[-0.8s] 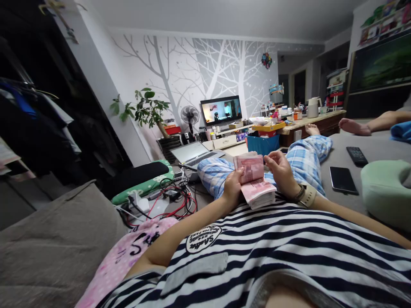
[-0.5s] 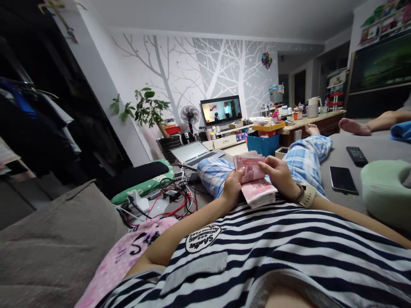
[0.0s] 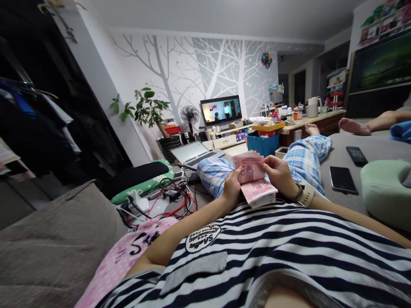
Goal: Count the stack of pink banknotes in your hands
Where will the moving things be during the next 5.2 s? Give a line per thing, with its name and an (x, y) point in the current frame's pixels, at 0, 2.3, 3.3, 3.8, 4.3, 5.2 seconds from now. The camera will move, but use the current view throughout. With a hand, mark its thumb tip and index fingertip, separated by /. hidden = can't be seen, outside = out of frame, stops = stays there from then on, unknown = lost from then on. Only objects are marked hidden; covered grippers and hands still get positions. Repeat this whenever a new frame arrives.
left hand: (242, 163)/(243, 168) (242, 163)/(242, 170) (240, 167)/(243, 173) (241, 169)/(244, 175) (240, 172)/(244, 175) (238, 174)/(245, 176)
right hand: (257, 162)/(263, 169) (265, 158)/(267, 172) (262, 160)/(266, 172) stops

